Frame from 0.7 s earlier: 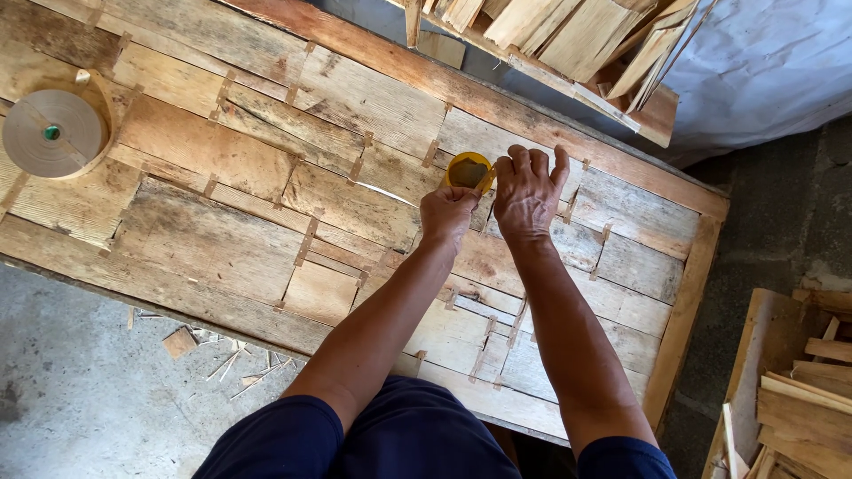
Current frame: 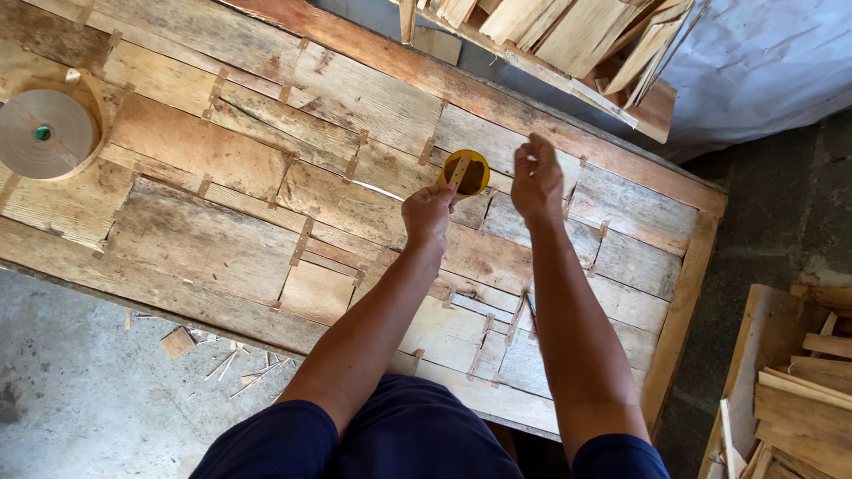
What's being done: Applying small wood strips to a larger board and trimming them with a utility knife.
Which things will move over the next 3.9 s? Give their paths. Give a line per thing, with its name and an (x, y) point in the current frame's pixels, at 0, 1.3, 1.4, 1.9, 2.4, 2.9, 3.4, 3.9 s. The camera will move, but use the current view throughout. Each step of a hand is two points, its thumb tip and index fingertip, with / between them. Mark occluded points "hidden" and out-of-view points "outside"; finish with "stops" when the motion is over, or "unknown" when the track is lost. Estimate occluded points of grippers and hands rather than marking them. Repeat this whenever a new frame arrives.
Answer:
small tan strip of tape: (458, 173) (411, 234) (415, 243) (458, 288) (493, 313) (535, 327) (538, 334) (512, 344)
left hand: (454, 187)/(454, 189) (405, 247)/(403, 249) (407, 254)/(405, 255) (446, 297)/(442, 298) (485, 324)/(480, 325) (525, 338)/(520, 340) (528, 342)/(524, 343) (492, 314)/(496, 325)
right hand: (519, 153)/(531, 136) (496, 226)/(483, 234) (493, 243)/(479, 260) (485, 283)/(480, 272) (513, 301)/(512, 290) (564, 313)/(557, 303) (556, 321)/(556, 304) (531, 357)/(545, 357)

